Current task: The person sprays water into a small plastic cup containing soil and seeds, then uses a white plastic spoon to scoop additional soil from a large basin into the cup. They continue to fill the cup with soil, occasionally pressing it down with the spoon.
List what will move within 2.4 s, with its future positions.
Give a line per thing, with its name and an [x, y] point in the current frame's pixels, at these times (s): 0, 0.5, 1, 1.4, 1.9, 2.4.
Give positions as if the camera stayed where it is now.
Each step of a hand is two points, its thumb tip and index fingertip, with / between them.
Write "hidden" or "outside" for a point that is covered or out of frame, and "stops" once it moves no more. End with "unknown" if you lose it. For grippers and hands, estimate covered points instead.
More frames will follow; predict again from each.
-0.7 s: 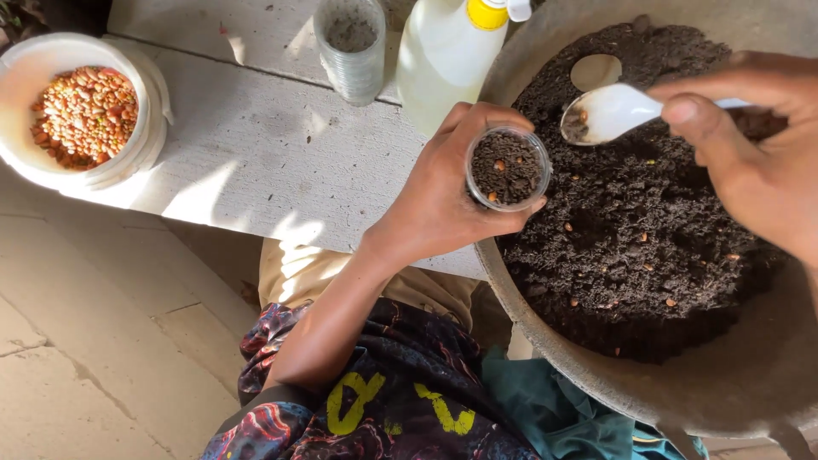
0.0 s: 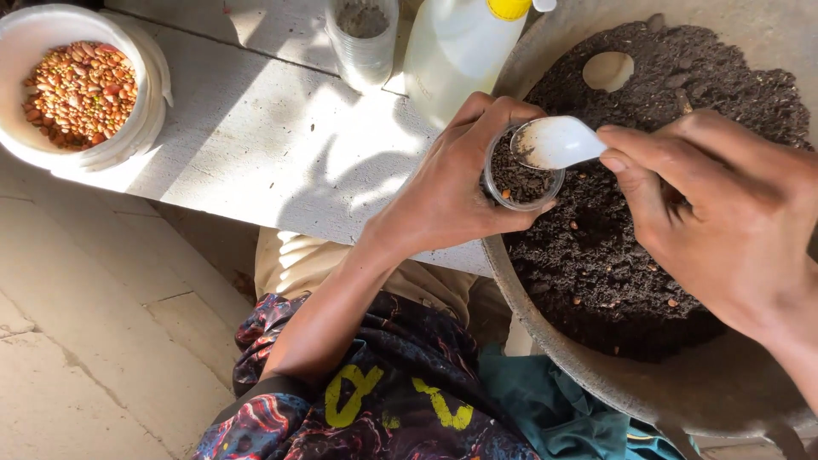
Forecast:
small clear plastic cup of soil: [523, 167] [527, 161] [526, 170] [565, 184] [590, 176] [581, 172]
white plastic spoon: [578, 142] [582, 175] [640, 120] [662, 109] [629, 277] [616, 205]
left hand: [551, 208]/[542, 120] [545, 210]/[540, 111] [551, 214]/[547, 132] [575, 233]/[596, 134] [607, 213]/[615, 111] [609, 211]/[600, 106]
right hand: [611, 147]/[607, 130] [624, 194]/[620, 171] [699, 125]/[686, 118] [689, 112]/[687, 88] [643, 275]/[629, 271] [612, 212]/[608, 207]

